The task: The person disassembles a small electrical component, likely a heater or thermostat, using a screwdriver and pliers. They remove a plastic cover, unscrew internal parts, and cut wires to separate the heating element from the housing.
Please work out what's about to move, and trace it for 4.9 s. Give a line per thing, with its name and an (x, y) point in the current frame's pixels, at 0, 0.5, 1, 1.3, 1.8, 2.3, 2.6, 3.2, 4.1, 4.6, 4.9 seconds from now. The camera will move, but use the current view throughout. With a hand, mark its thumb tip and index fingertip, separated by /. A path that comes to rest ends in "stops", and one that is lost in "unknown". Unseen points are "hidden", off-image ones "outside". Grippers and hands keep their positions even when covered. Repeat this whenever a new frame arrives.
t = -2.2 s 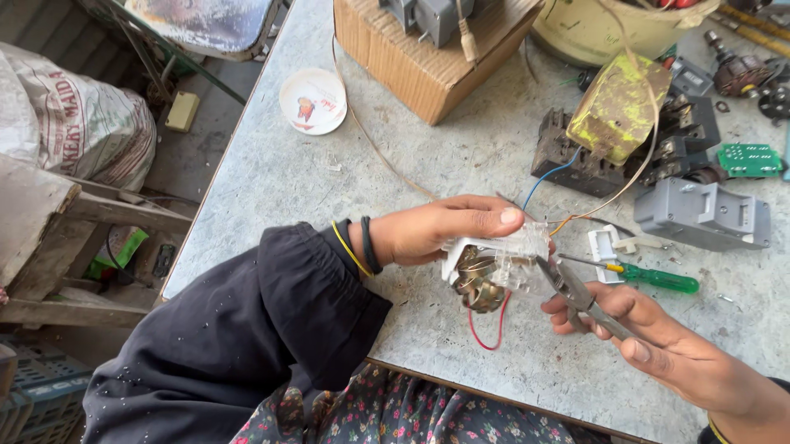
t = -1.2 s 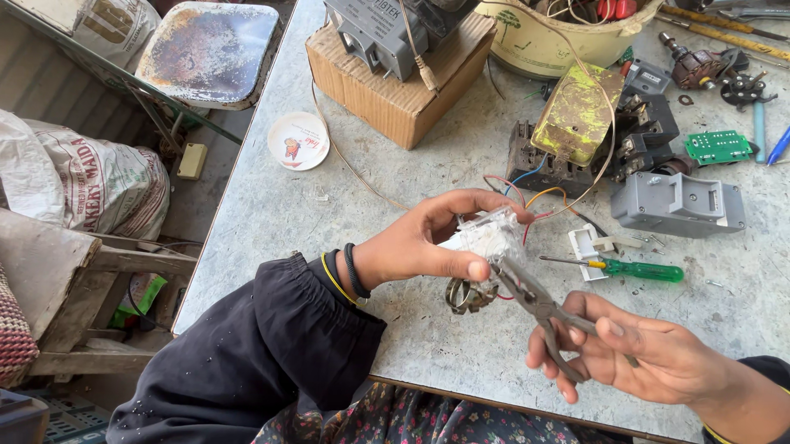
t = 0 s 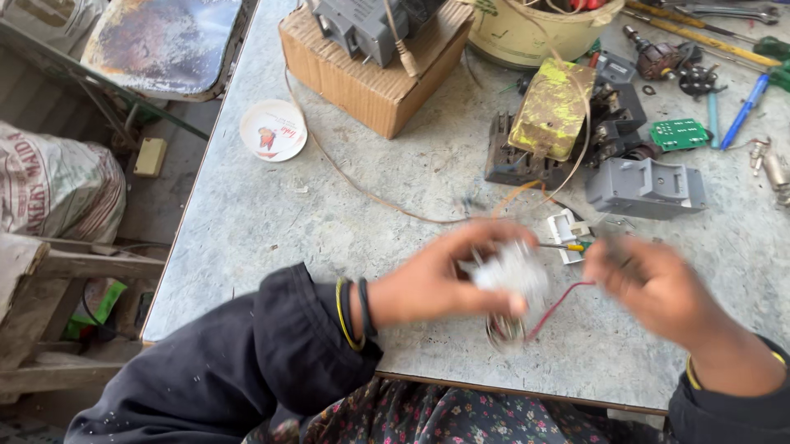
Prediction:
white timer mechanism with coil spring and wires: (504, 294) (486, 258) (487, 251) (487, 255) (479, 269) (485, 273) (500, 275) (487, 271) (475, 248) (462, 237) (466, 234)
clear plastic cover: (513, 271) (496, 237) (494, 228) (496, 233) (490, 246) (499, 253) (509, 252) (500, 237) (490, 218) (470, 203) (471, 201)
metal long-nose pliers: (614, 253) (578, 290) (557, 289) (555, 290) (537, 312) (538, 308) (555, 294) (555, 265) (525, 200) (525, 212) (524, 231)
left hand: (516, 316)/(533, 249) (498, 276)/(509, 209) (495, 253)/(505, 200) (496, 260)/(507, 211) (491, 273)/(518, 218) (498, 292)/(516, 231) (518, 285)/(523, 227) (501, 244)/(507, 219) (462, 205)/(494, 221) (469, 208)/(479, 181) (473, 212)/(477, 175)
right hand: (594, 270)/(589, 266) (576, 315)/(571, 290) (572, 309)/(546, 281) (572, 309)/(545, 288) (562, 324)/(503, 304) (539, 330)/(523, 343) (548, 315)/(548, 301) (554, 278)/(562, 255) (538, 199)/(536, 179) (513, 228)/(512, 202) (521, 257)/(511, 222)

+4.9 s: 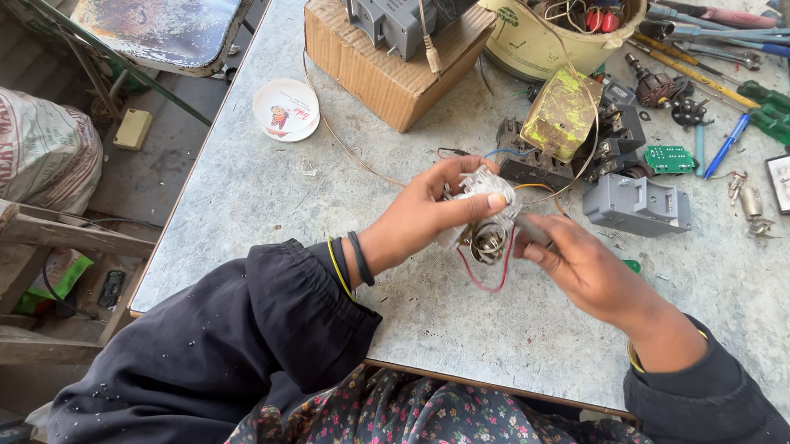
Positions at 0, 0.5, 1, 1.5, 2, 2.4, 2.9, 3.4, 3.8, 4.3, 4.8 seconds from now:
white timer mechanism with coil spring and wires: (481, 226) (486, 227) (479, 210) (500, 199) (507, 216) (547, 238) (545, 228) (524, 229) (525, 238) (519, 241) (499, 229)
clear plastic cover: (489, 194) (493, 199) (487, 190) (474, 202) (477, 210) (509, 227) (501, 223) (559, 274) (585, 256) (578, 254) (583, 208)
metal long-nose pliers: (533, 229) (549, 219) (538, 247) (539, 251) (593, 258) stops
left hand: (493, 203)/(495, 170) (500, 222)/(505, 168) (491, 213)/(489, 165) (483, 243)/(505, 173) (488, 201)/(485, 182) (518, 279)/(527, 184) (507, 254)/(508, 188) (517, 305)/(526, 171) (512, 234)/(519, 201) (506, 251)/(521, 192) (506, 218)/(515, 179)
right hand: (529, 253)/(521, 220) (536, 245)/(528, 197) (523, 276)/(523, 234) (527, 276)/(525, 246) (509, 277)/(553, 194) (524, 264)/(543, 203) (529, 257)/(551, 199) (542, 272)/(559, 210) (552, 260)/(559, 222) (600, 224)/(554, 194) (584, 234)/(590, 174)

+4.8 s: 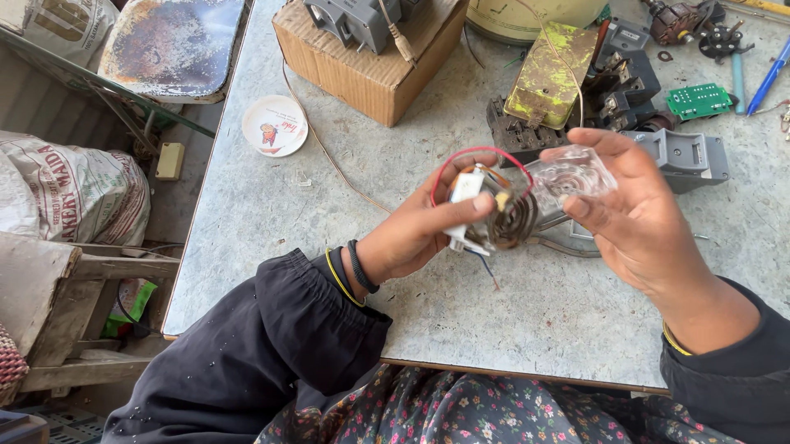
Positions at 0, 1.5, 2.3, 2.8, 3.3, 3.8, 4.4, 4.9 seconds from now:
white timer mechanism with coil spring and wires: (485, 212) (471, 202) (477, 205) (488, 217) (492, 180) (482, 178) (473, 218) (455, 239)
clear plastic cover: (571, 176) (544, 224) (527, 219) (523, 207) (455, 155) (442, 136) (459, 153) (457, 170)
metal long-nose pliers: (558, 234) (558, 234) (558, 234) (558, 234) (540, 231) (549, 248) (565, 231) (521, 232)
left hand: (486, 202)/(498, 156) (486, 204)/(456, 160) (496, 235)/(490, 218) (510, 272)/(515, 173) (478, 193)/(448, 119) (461, 169)/(449, 108) (459, 174)/(472, 125) (443, 160)/(482, 145)
right hand: (574, 205)/(576, 138) (531, 259)/(544, 200) (518, 265)/(531, 197) (518, 246)/(531, 195) (563, 244)/(558, 210) (582, 236)/(561, 216) (551, 229)/(528, 213) (511, 276)/(520, 225)

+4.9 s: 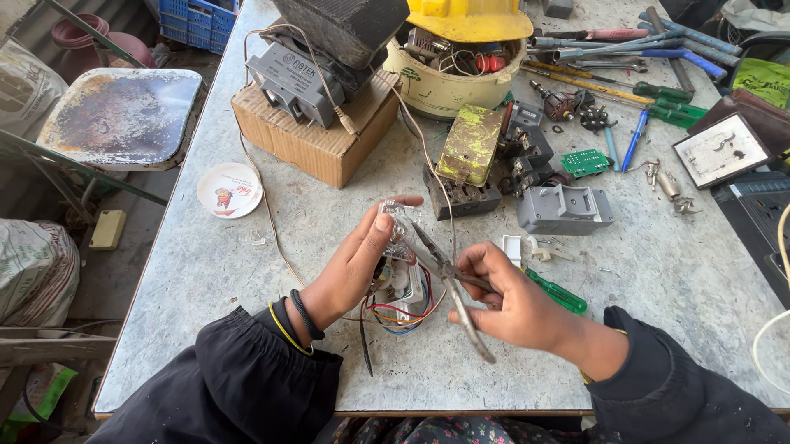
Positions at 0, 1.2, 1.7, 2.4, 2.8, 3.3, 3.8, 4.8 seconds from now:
white timer mechanism with coil spring and wires: (400, 287) (407, 305) (402, 302) (400, 301) (399, 297) (399, 314) (410, 310) (516, 427)
clear plastic cover: (397, 227) (396, 249) (397, 242) (403, 226) (405, 228) (415, 240) (417, 240) (410, 244)
metal long-nose pliers: (452, 276) (438, 301) (447, 280) (454, 265) (460, 264) (468, 270) (469, 255) (458, 195)
left hand: (385, 219)/(418, 206) (431, 266)/(419, 224) (420, 258)/(421, 216) (417, 282)/(407, 182) (413, 269)/(406, 190) (427, 275)/(426, 217) (435, 268)/(429, 223) (497, 410)/(500, 359)
right hand: (454, 320)/(458, 273) (438, 345)/(442, 273) (458, 302)/(443, 253) (469, 292)/(448, 275) (479, 286)/(454, 283) (468, 293)/(474, 268) (482, 267)/(481, 241) (487, 210)/(483, 201)

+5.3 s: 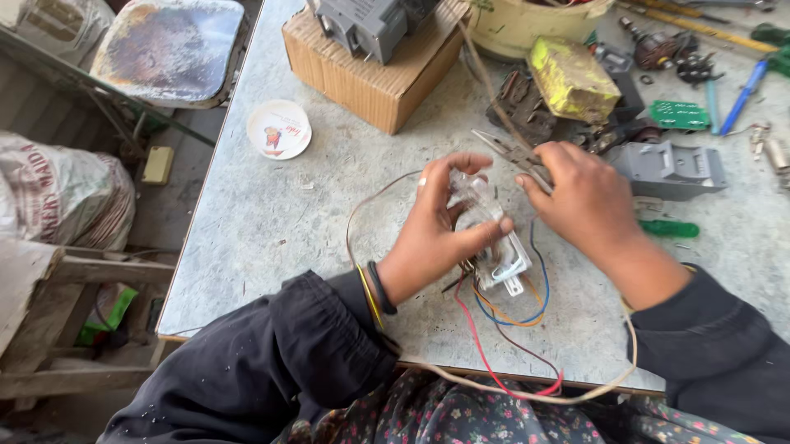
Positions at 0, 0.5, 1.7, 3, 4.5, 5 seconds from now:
white timer mechanism with coil spring and wires: (496, 257) (490, 254) (489, 254) (502, 252) (474, 192) (440, 149)
clear plastic cover: (472, 197) (503, 200) (529, 219) (527, 206) (759, 184) (730, 210)
metal long-nose pliers: (518, 158) (513, 188) stops
left hand: (506, 230)/(482, 163) (499, 240)/(499, 146) (498, 231)/(494, 191) (505, 247)/(502, 162) (487, 214)/(474, 142) (452, 184)/(437, 114)
right hand: (519, 182)/(536, 158) (516, 225)/(519, 164) (513, 261)/(521, 182) (515, 251)/(535, 202) (728, 186)/(748, 173) (573, 371)/(565, 361)

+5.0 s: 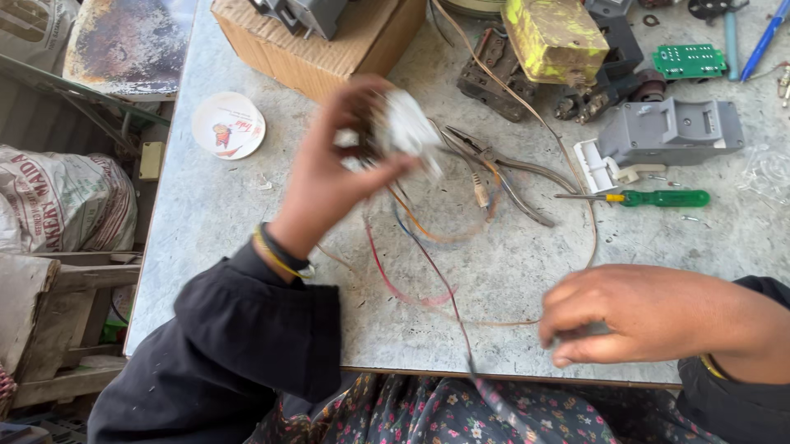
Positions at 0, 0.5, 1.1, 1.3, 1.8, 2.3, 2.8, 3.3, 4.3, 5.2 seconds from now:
white timer mechanism with coil spring and wires: (395, 130) (349, 103) (423, 176) (453, 196) (474, 223) (448, 208) (454, 209) (417, 170) (402, 209) (407, 208)
metal long-nose pliers: (496, 166) (496, 166) (496, 166) (496, 166) (496, 166) (496, 166) (495, 154) (507, 160) (543, 250) (541, 304)
green-handled screwdriver: (654, 199) (627, 195) (665, 206) stops
left hand: (413, 168)/(387, 89) (372, 135)/(323, 63) (432, 225)/(426, 114) (444, 246)/(457, 145) (450, 237)/(468, 171) (416, 240)/(432, 135) (442, 243)/(459, 168) (400, 200)/(412, 129) (404, 230)/(433, 158) (418, 240)/(436, 183)
right hand: (567, 363)/(562, 349) (612, 204)/(607, 186) (524, 241)/(522, 215) (516, 245)/(514, 206) (518, 245)/(513, 206) (618, 171)/(619, 160) (530, 183)/(514, 156) (542, 171)/(526, 150) (590, 250)/(527, 259) (529, 325)/(510, 295)

